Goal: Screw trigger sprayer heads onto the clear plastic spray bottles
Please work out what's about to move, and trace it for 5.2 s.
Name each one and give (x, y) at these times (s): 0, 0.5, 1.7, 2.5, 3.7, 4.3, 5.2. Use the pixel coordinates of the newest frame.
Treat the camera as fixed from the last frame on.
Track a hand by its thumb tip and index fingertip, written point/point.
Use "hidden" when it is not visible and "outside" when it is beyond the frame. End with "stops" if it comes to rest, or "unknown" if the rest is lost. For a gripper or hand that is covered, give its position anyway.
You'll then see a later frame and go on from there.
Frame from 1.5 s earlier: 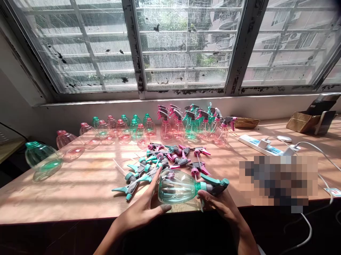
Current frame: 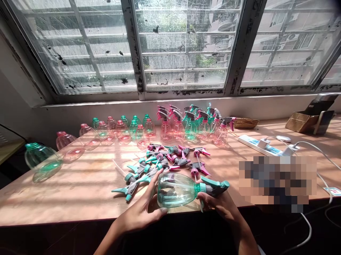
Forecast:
left hand: (167, 209)/(161, 169) (165, 209)/(160, 170) (167, 205)/(159, 168) (165, 202)/(160, 169) (166, 205)/(160, 168) (167, 204)/(160, 171) (167, 211)/(166, 174)

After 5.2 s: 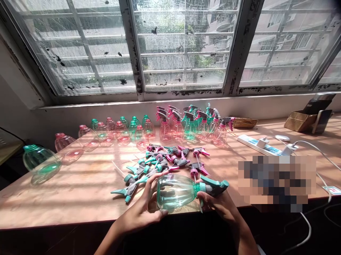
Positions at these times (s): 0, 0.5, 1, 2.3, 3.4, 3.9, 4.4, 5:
left hand: (167, 212)/(165, 175) (165, 208)/(162, 178) (165, 208)/(163, 170) (167, 208)/(162, 169) (165, 203)/(161, 170) (166, 205)/(159, 170) (163, 201)/(159, 170) (166, 206)/(163, 171)

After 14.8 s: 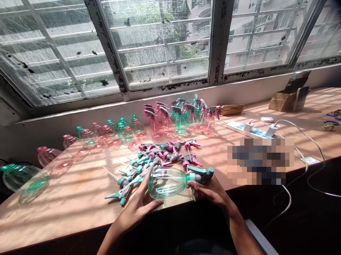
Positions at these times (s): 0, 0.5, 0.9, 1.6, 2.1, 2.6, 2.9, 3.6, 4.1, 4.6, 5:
clear green plastic bottle: (168, 183) (168, 183) (168, 182) (167, 181) (162, 178) (167, 179) stops
teal and gray trigger sprayer head: (201, 176) (201, 176) (202, 177) (201, 172) (194, 164) (199, 165) stops
left hand: (159, 198)/(150, 168) (159, 197)/(150, 168) (160, 198)/(150, 168) (159, 196)/(150, 168) (157, 190)/(146, 164) (160, 195)/(148, 165) (160, 195)/(148, 164) (159, 195)/(150, 167) (163, 202)/(150, 166) (161, 197)/(146, 166) (159, 197)/(146, 166)
right hand: (188, 183)/(186, 174) (187, 183)/(187, 177) (187, 184)/(190, 180) (188, 180)/(189, 175) (180, 172)/(185, 176) (185, 169)/(187, 168) stops

